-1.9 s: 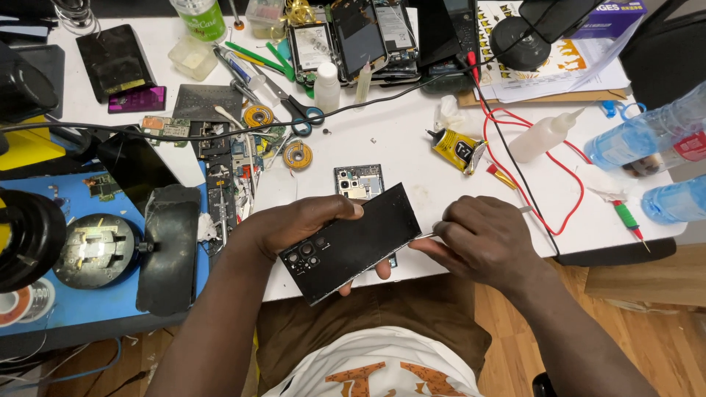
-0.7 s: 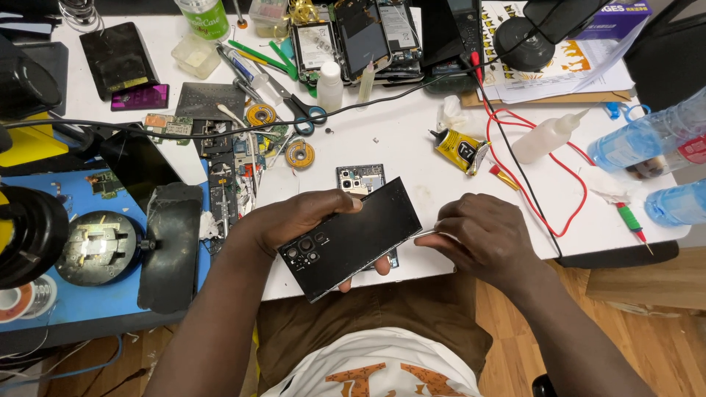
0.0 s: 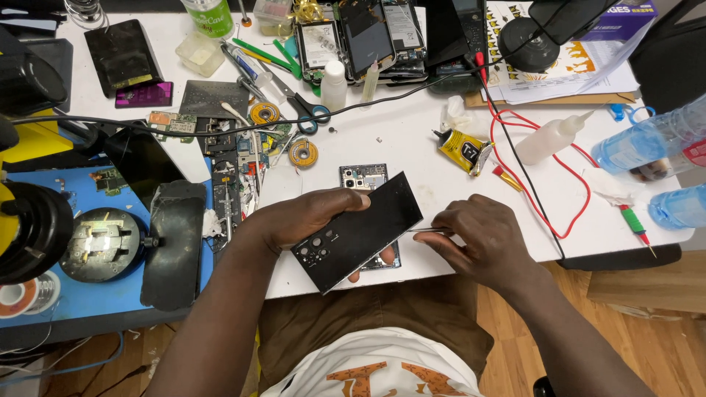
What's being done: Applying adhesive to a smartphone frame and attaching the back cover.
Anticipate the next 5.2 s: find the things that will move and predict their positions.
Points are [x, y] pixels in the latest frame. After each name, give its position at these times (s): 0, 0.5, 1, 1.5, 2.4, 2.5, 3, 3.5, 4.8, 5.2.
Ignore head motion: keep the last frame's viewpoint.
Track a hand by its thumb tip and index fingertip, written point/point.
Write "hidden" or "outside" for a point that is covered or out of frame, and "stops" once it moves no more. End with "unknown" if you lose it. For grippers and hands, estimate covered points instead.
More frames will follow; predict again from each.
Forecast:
black phone back cover: [359, 232] [362, 238] [363, 227] [358, 230] [365, 225] [365, 221] [365, 216] [364, 217] [366, 216] [368, 212]
thin metal scraping tool: [428, 229] [425, 231] [425, 228] [429, 228] [398, 244] [406, 235] [403, 234] [399, 234] [400, 232] [400, 228]
left hand: [370, 210]/[405, 222] [376, 217]/[403, 226] [373, 208]/[408, 215] [375, 194]/[407, 228] [372, 187]/[401, 207] [374, 181]/[403, 200] [365, 174]/[396, 193] [374, 174]/[402, 197] [376, 175]/[399, 186] [376, 176]/[399, 186]
right hand: [417, 234]/[433, 228] [411, 241]/[431, 237] [418, 231]/[438, 229] [424, 228]/[426, 234] [399, 240]/[397, 228] [410, 234]/[411, 228] [407, 233]/[413, 231] [412, 230]/[405, 224] [406, 234]/[408, 229] [406, 232]/[406, 225]

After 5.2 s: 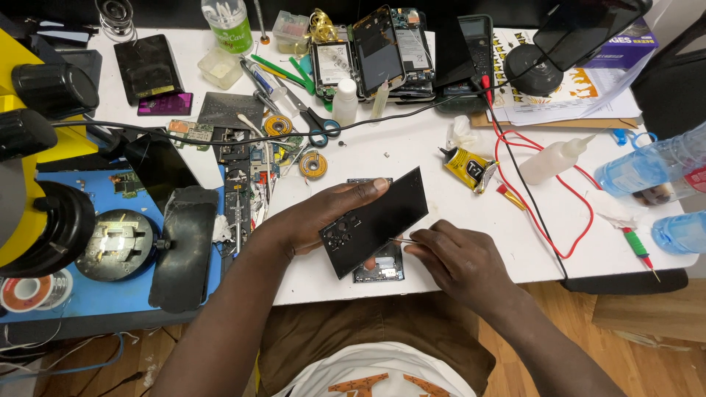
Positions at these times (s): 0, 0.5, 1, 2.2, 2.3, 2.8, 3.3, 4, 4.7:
thin metal scraping tool: [405, 240] [405, 241] [404, 242] [410, 244] [410, 241] [403, 255] [416, 251] [415, 246] [401, 260]
left hand: [385, 189]/[405, 200] [384, 185]/[407, 200] [387, 184]/[408, 201] [381, 175]/[409, 197] [384, 178]/[410, 198] [385, 199]/[403, 217] [388, 183]/[412, 208] [387, 180]/[410, 209] [388, 198]/[407, 220]
right hand: [411, 244]/[411, 238] [412, 243]/[411, 238] [411, 241]/[406, 237] [409, 244]/[418, 240] [413, 242]/[419, 238] [407, 252]/[414, 250] [403, 259]/[413, 245] [418, 243]/[411, 240] [411, 255]/[410, 253]

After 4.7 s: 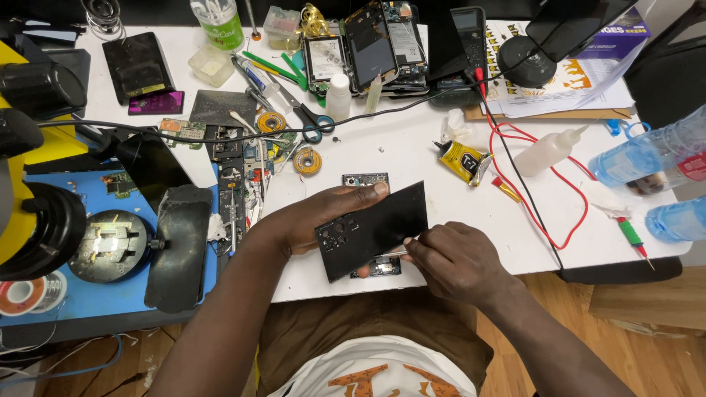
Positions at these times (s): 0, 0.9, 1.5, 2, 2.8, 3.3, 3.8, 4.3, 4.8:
black phone back cover: [372, 232] [371, 216] [372, 212] [372, 209] [377, 200] [380, 202] [381, 200] stops
thin metal scraping tool: [397, 255] [402, 241] [403, 238] [398, 236] [408, 229] [412, 230] [405, 230] stops
left hand: [383, 192]/[403, 214] [380, 177]/[406, 200] [379, 176]/[406, 198] [379, 169]/[407, 193] [374, 174]/[406, 187] [374, 175]/[408, 176] [375, 174]/[403, 171] [375, 175]/[403, 171] [373, 167]/[405, 178]
right hand: [407, 250]/[406, 248] [407, 241]/[408, 236] [399, 244]/[405, 229] [406, 236]/[404, 233] [402, 235]/[408, 222] [414, 233]/[419, 227] [413, 232]/[414, 226] stops

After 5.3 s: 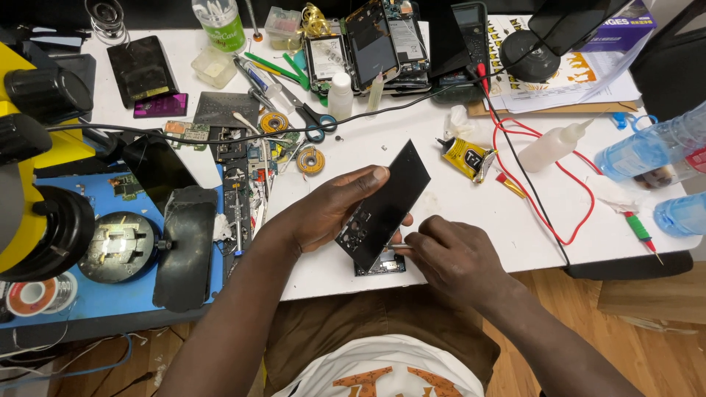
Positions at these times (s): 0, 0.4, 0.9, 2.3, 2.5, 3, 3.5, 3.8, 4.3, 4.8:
black phone back cover: [384, 206] [384, 209] [384, 205] [384, 192] [385, 192] [385, 189] [384, 187] [383, 184] [382, 187] [384, 195]
thin metal scraping tool: [399, 246] [395, 245] [399, 244] [410, 235] [409, 234] [411, 235] [407, 235] [409, 236] [405, 244] [400, 247]
left hand: [383, 174]/[411, 187] [383, 178]/[412, 188] [384, 177]/[411, 188] [379, 169]/[405, 169] [379, 167]/[405, 167] [377, 167]/[404, 163] [374, 167]/[402, 161] [371, 162]/[399, 156] [370, 162]/[400, 160] [373, 169]/[406, 167]

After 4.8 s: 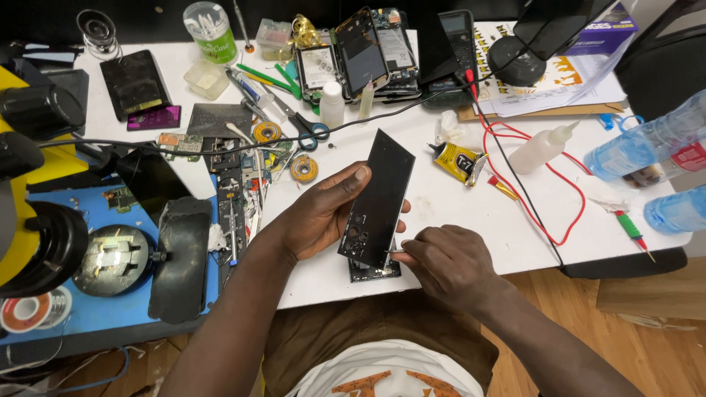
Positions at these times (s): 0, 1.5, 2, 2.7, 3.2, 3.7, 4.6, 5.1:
black phone back cover: [377, 200] [380, 189] [379, 188] [376, 183] [374, 180] [365, 172] [378, 180] [373, 191]
thin metal scraping tool: [395, 251] [402, 243] [401, 244] [403, 245] [402, 247] [424, 244] [429, 236] [423, 238]
left hand: [366, 174]/[399, 172] [365, 167]/[395, 158] [365, 167]/[393, 155] [361, 163]/[387, 150] [356, 161]/[384, 145] [368, 199]/[376, 128] [378, 227]/[383, 141] [425, 235]/[427, 169]
right hand: [397, 253]/[401, 247] [404, 242]/[405, 238] [406, 241]/[406, 238] [407, 243]/[406, 238] [407, 246]/[402, 242] [422, 246]/[427, 238] [421, 239]/[434, 239] [416, 239]/[419, 245]

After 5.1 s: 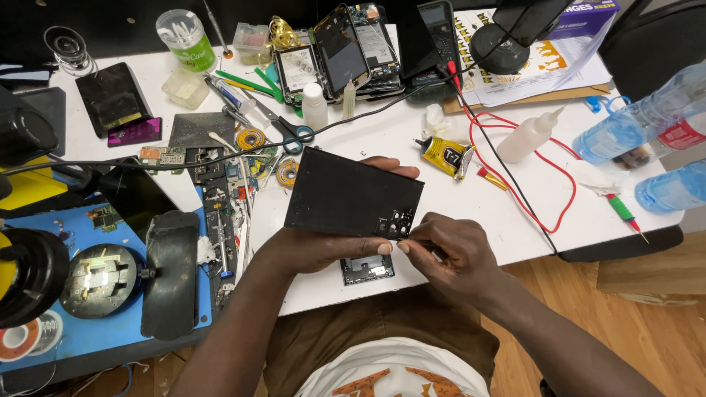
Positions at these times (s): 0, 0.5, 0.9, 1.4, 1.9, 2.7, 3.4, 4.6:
black phone back cover: [354, 195] [353, 196] [347, 190] [344, 187] [339, 183] [341, 184] [340, 184] [350, 191]
left hand: [408, 236]/[407, 168] [398, 247]/[403, 169] [400, 223]/[394, 163] [394, 240]/[387, 162] [392, 237]/[388, 167] [393, 242]/[383, 158] [393, 239]/[380, 157] [400, 238]/[387, 162]
right hand: [403, 240]/[407, 245] [410, 237]/[411, 257] [409, 230]/[402, 230] [411, 232]/[405, 234] [409, 229]/[406, 231] [417, 226]/[421, 220] [412, 230]/[415, 216] [409, 227]/[417, 221]

